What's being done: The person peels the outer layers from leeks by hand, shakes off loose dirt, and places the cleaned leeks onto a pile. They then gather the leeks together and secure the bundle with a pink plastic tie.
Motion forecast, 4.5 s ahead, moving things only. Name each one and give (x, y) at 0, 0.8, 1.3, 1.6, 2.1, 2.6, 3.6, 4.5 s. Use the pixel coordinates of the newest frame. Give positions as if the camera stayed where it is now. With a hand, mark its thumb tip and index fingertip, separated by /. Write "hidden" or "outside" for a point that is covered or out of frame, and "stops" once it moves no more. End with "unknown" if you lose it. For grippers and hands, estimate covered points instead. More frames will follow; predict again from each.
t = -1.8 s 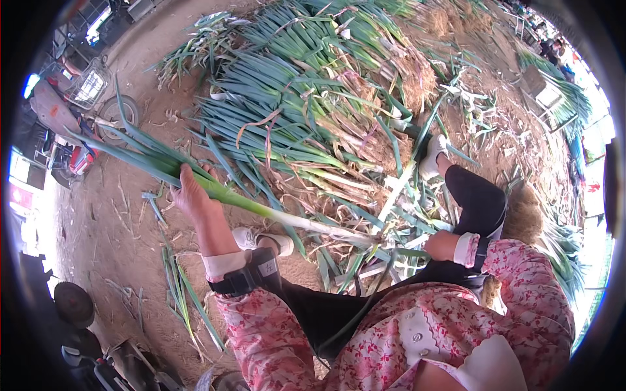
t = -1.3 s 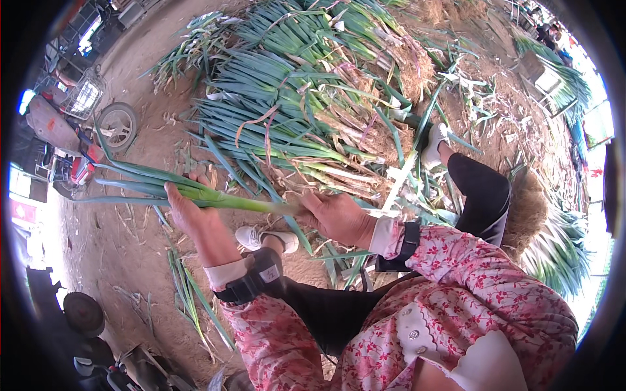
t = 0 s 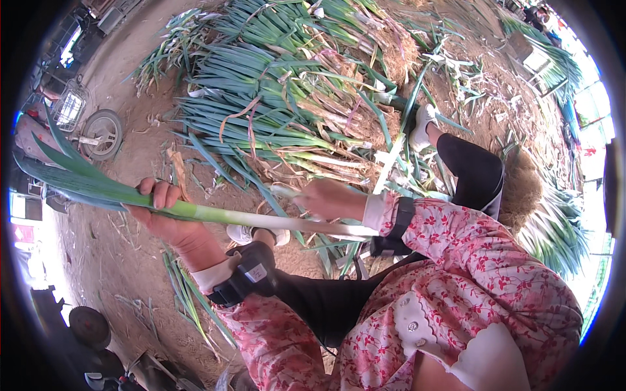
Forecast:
long leek with white stalk: (201, 212) (210, 209) (213, 209) (227, 201) (227, 197) (217, 207) (220, 195) (225, 196)
left hand: (127, 204)/(141, 193) (125, 217)/(139, 200) (123, 230)/(136, 214) (133, 227)/(145, 212) (139, 218)/(149, 213) (128, 234)/(138, 226) (147, 214)/(158, 211) (165, 212)/(161, 210)
right hand: (299, 203)/(315, 206) (291, 204)/(293, 193) (371, 149)/(373, 146) (416, 123)/(421, 126) (323, 156)/(323, 143) (389, 138)/(394, 123) (296, 175)/(290, 153) (373, 158)/(376, 148)

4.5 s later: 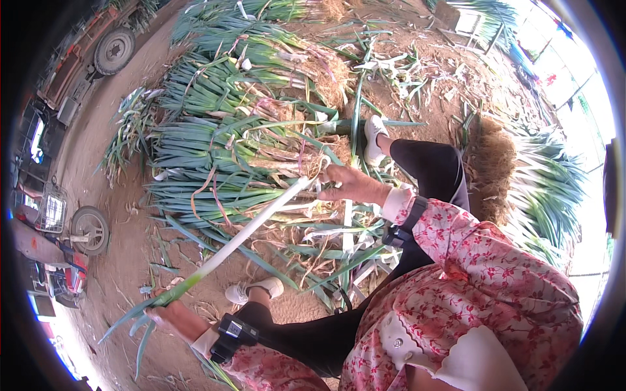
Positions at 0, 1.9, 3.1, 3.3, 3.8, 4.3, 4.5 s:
long leek with white stalk: (205, 270) (202, 294) (422, 114) (534, 130) (539, 241) hidden hidden
left hand: (160, 295)/(158, 293) (134, 284)/(143, 284) (221, 223)/(217, 212) (236, 227)/(235, 215) (235, 238)/(232, 226) (187, 229)/(196, 223) (185, 235)/(197, 228)
right hand: (321, 198)/(325, 186) (284, 129)/(292, 142) (429, 135)/(420, 143) (531, 141)/(522, 136) (539, 219)/(531, 222) (480, 133)/(475, 137) (415, 109)/(411, 115)

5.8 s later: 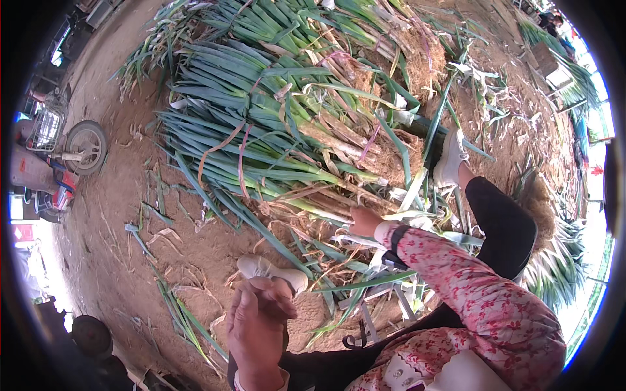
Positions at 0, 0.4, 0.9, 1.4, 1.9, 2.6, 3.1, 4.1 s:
thick leek with white stalk: (293, 200) (302, 202) (454, 291) (411, 272) (267, 236) (249, 267) (268, 214) (288, 146)
left hand: (237, 294)/(266, 285) (265, 264)/(280, 259) (391, 251)/(402, 232) (388, 296)/(358, 211) (206, 265)/(187, 236) (164, 287)/(173, 239) (275, 224)/(288, 217) (377, 315)/(372, 305)
right hand: (351, 227)/(353, 216) (387, 250)/(396, 247) (541, 344)/(537, 334) (481, 319)/(478, 299) (328, 247)/(330, 240) (369, 335)/(369, 313) (366, 307)/(374, 290) (388, 283)/(399, 270)

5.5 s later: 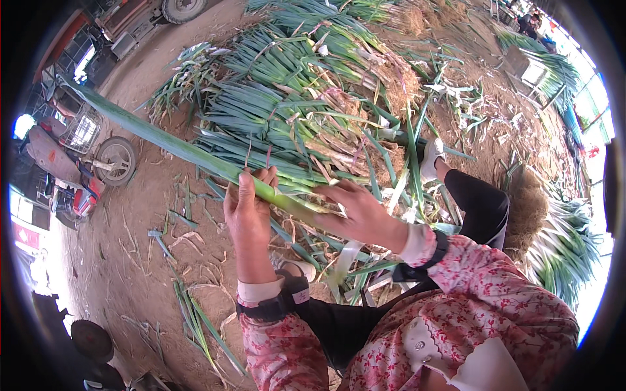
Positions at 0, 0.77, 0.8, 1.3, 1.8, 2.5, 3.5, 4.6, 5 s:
thick leek with white stalk: (269, 194) (247, 205) (249, 204) (243, 203) (241, 202) (229, 209) (227, 214) (214, 240) (205, 245)
left hand: (242, 174)/(251, 170) (197, 189)/(213, 169) (198, 190)/(214, 171) (189, 195)/(201, 180) (184, 198)/(200, 183) (162, 222)/(175, 206) (158, 227)/(173, 204) (148, 248)/(167, 230) (139, 260)/(163, 243)
right hand: (321, 218)/(320, 190) (351, 222)/(356, 204) (338, 234)/(344, 211) (324, 225)/(326, 218) (325, 212)/(329, 203) (394, 176)/(406, 155) (296, 203)/(304, 192) (265, 232)/(273, 235) (343, 197)/(351, 201)

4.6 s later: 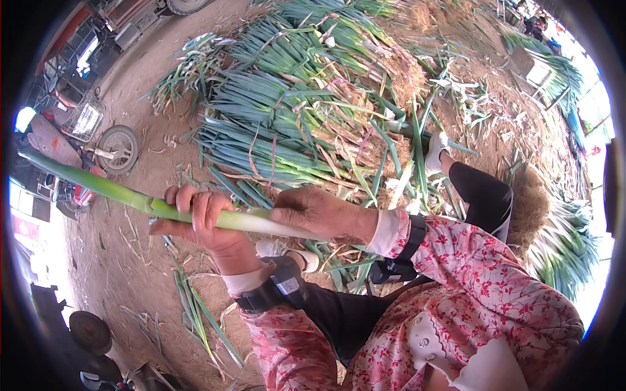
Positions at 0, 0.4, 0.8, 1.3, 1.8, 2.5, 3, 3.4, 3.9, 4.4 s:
thick leek with white stalk: (220, 218) (211, 225) (223, 221) (222, 216) (212, 206) (222, 197) (226, 206) (213, 213) (214, 208) (223, 195)
left hand: (151, 226)/(172, 207) (141, 240)/(167, 221) (146, 219)/(165, 208) (152, 207)/(174, 201) (174, 195)/(190, 176) (183, 176)/(199, 173) (194, 173)/(201, 178) (177, 185)/(186, 193) (176, 189)/(185, 192) (184, 177)/(192, 174)
right hand: (273, 211)/(280, 216) (350, 183)/(358, 187) (332, 233)/(334, 240) (410, 218)/(413, 201) (328, 254)/(328, 261) (330, 242)/(327, 230) (360, 249)/(358, 247) (434, 244)/(431, 229) (404, 235)/(407, 232) (327, 208)/(325, 198)

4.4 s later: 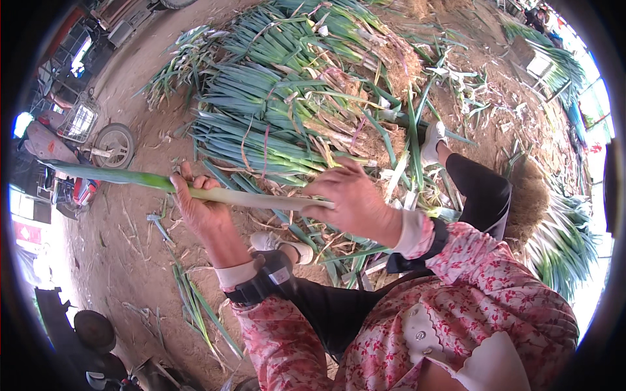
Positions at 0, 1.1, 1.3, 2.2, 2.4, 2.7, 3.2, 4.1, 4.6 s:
left hand: (171, 178)/(179, 174) (178, 174)/(185, 170) (177, 175)/(183, 171) (180, 173)/(189, 170) (179, 176)/(188, 174) (174, 181)/(183, 179) (165, 190)/(175, 178) (170, 189)/(177, 178) (161, 198)/(169, 187)
right hand: (312, 205)/(311, 195) (299, 218)/(308, 210) (299, 214)/(308, 210) (290, 206)/(292, 199) (288, 188)/(293, 182) (311, 167)/(313, 160) (339, 141)/(332, 145) (335, 179)/(332, 159) (409, 155)/(397, 169)

